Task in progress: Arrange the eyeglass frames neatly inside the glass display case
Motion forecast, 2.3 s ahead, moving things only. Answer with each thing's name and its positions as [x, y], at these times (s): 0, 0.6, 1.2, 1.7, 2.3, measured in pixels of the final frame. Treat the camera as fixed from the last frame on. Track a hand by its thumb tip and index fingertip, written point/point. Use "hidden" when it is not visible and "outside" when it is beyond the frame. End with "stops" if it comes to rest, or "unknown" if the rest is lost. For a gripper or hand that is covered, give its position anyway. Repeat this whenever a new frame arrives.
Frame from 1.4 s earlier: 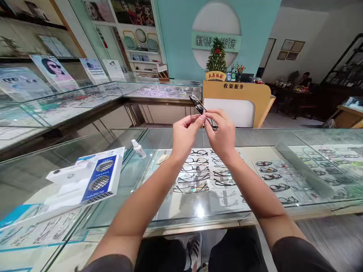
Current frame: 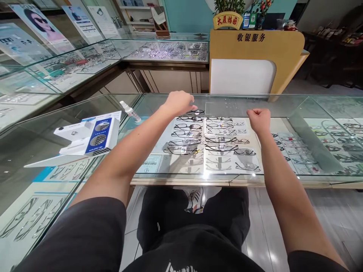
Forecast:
white display drawer: [190, 180] [190, 180] [178, 179] [177, 184] [170, 201]
left hand: [196, 109]/[192, 103] [182, 194]/[183, 197] [178, 178]/[181, 179] [177, 186]/[179, 189] [177, 239]/[178, 227]
right hand: [250, 114]/[258, 119] [247, 112]/[249, 118] [260, 176]/[260, 172] [241, 134]/[240, 136] [223, 125]/[221, 124]

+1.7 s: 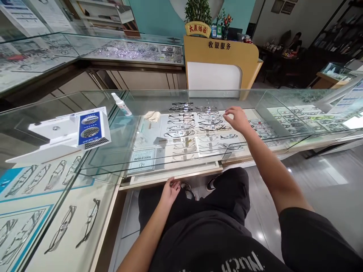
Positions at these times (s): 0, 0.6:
left hand: [173, 175]/[175, 178] [187, 203]/[185, 197]
right hand: [224, 115]/[224, 118] [209, 113]/[207, 113]

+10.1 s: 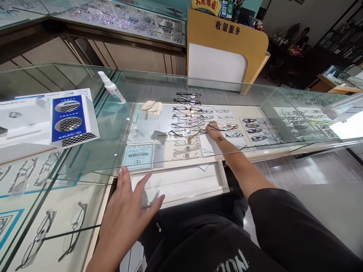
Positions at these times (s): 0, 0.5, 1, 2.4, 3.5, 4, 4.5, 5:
dark half-rim eyeglasses: [186, 134] [186, 134] [186, 134] [186, 134] [186, 134] [181, 141] [176, 170] [143, 131]
brown-rimmed eyeglasses: [209, 131] [209, 134] [211, 137] [210, 168] hidden hidden [213, 152] [213, 152]
left hand: [159, 194]/[149, 174] [159, 193]/[148, 174] [159, 193]/[149, 174] [160, 193]/[150, 175] [162, 192]/[150, 175] [161, 193]/[150, 175] [160, 192]/[150, 174] [160, 193]/[143, 171]
right hand: [210, 130]/[206, 131] [210, 132]/[207, 134] [205, 140]/[203, 136] [217, 174]/[216, 173] [202, 167]/[207, 169] [189, 147]/[192, 149] [179, 179]/[184, 175] [140, 142]/[149, 133]

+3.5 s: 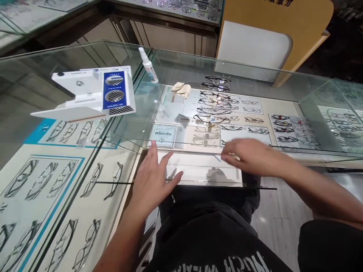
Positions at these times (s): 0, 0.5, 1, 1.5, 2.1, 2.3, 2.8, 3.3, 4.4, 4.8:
hinged glass case panel: [193, 168] [192, 168] [191, 169] [190, 169] [183, 164] [182, 163] [183, 164] [194, 169] stops
round metal-rimmed eyeglasses: [214, 103] [214, 103] [214, 103] [214, 103] [214, 103] [214, 103] [214, 103] [214, 103] [207, 112] [208, 167]
slim metal-rimmed eyeglasses: [214, 110] [214, 110] [214, 110] [214, 110] [214, 110] [214, 110] [214, 110] [214, 110] [206, 120] [208, 175]
dark half-rim eyeglasses: [212, 119] [206, 125] [196, 153] [170, 112] [166, 108] [164, 106] [165, 106] [172, 109] stops
right hand: [222, 155]/[226, 159] [213, 133]/[214, 136] [196, 161]/[201, 160] [166, 121]/[173, 114] [163, 110]/[172, 110] [162, 110]/[171, 111] [162, 111]/[170, 111] [176, 164]/[175, 162] [218, 120]/[216, 122] [218, 169]/[217, 172]

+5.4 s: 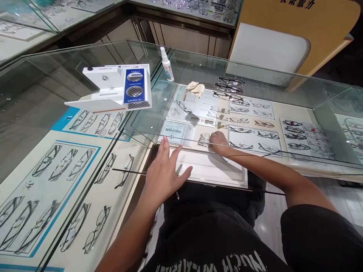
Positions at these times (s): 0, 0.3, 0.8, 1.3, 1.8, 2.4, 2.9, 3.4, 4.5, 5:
black oval eyeglasses: [229, 87] [229, 87] [229, 87] [229, 87] [222, 86] [218, 161] [206, 134] [198, 109] [200, 108] [199, 106]
dark thin-rimmed eyeglasses: [229, 95] [229, 95] [229, 95] [226, 94] [221, 93] [216, 169] [204, 141] [193, 112] [194, 107] [199, 106]
right hand: [212, 144]/[212, 145] [207, 142]/[210, 140] [206, 153]/[206, 149] [231, 91]/[230, 93] [228, 95]/[228, 96] [230, 166]/[231, 169] [213, 140]/[213, 142] [206, 117]/[202, 117] [203, 111]/[205, 109] [199, 112]/[203, 109]

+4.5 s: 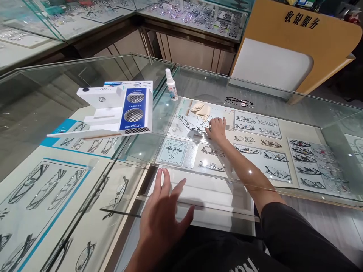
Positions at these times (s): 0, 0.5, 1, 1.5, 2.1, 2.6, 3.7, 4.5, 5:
black thick-rimmed eyeglasses: [239, 101] [239, 101] [239, 101] [239, 101] [239, 101] [237, 101] [212, 125] [213, 115] [212, 116]
right hand: [207, 127]/[209, 125] [203, 127]/[208, 124] [204, 128]/[208, 125] [202, 127]/[206, 126] [211, 204]/[221, 208] [241, 104]/[241, 109] [202, 149]/[213, 135] [202, 121]/[209, 117] [201, 121]/[208, 117]

